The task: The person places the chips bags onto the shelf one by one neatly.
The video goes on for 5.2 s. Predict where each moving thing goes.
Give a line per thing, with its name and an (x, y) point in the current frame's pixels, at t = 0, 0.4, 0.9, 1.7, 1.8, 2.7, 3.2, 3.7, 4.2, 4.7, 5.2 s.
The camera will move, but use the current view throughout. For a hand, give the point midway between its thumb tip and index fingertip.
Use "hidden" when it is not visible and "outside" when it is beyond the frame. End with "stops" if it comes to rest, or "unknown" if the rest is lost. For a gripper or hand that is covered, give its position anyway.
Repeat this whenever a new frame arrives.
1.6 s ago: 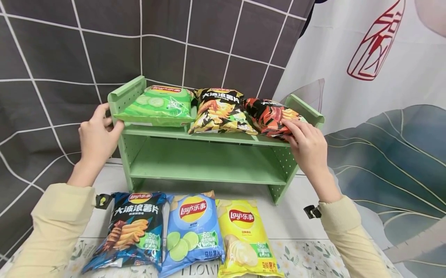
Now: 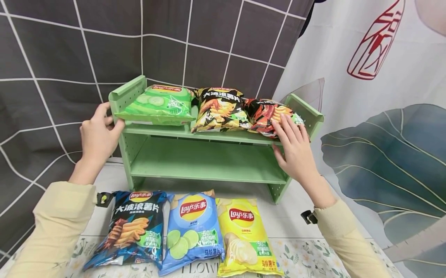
yellow chips bag: (246, 236) (246, 236) (246, 236) (246, 236) (246, 236) (243, 236) (242, 236) (243, 232) (244, 228) (246, 226) (245, 223)
right hand: (278, 134) (276, 143) (267, 169) (251, 222) (248, 228) (236, 258) (238, 256) (242, 246) (252, 237) (261, 230) (263, 228)

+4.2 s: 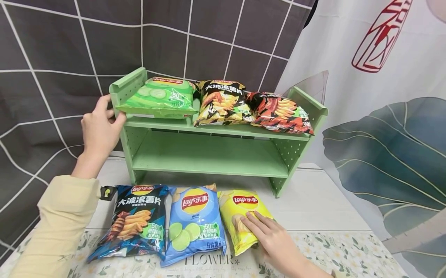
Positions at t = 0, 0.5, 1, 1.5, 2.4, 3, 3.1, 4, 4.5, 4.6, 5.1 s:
yellow chips bag: (247, 221) (249, 219) (249, 215) (235, 207) (211, 182) (207, 175) (206, 176) (197, 164) (192, 158) (192, 157) (184, 155)
right hand: (255, 230) (264, 223) (266, 221) (250, 214) (221, 186) (222, 187) (221, 189) (206, 179) (205, 173) (206, 171) (197, 167)

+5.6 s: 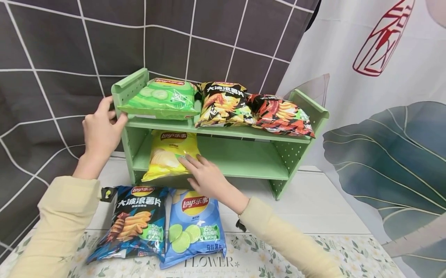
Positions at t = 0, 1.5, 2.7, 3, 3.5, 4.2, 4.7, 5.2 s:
yellow chips bag: (171, 154) (162, 150) stops
right hand: (185, 169) (171, 167) (196, 204) (196, 221) (191, 244) (193, 244) (193, 243) (197, 232)

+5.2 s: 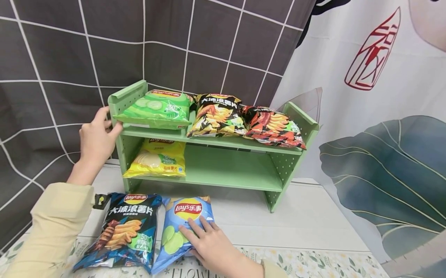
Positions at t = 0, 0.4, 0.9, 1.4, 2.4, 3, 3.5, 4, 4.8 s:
light blue lime chips bag: (185, 232) (187, 228) (193, 232) (207, 231) (223, 203) (220, 190) (214, 184) (211, 174) (209, 167)
right hand: (185, 242) (191, 234) (206, 230) (222, 235) (245, 209) (227, 198) (221, 196) (216, 194) (222, 183)

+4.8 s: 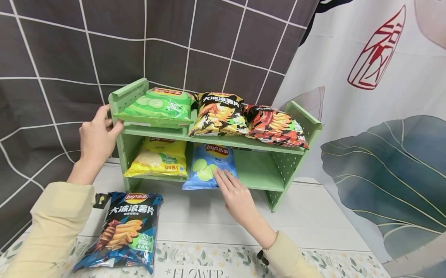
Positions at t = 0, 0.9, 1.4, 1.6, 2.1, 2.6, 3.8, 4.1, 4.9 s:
dark blue and black chips bag: (125, 230) (125, 230) (125, 230) (125, 230) (125, 230) (125, 230) (125, 230) (128, 231) (137, 233)
right hand: (224, 182) (218, 175) (216, 177) (213, 179) (208, 180) (188, 194) (133, 253) (140, 246) (151, 248)

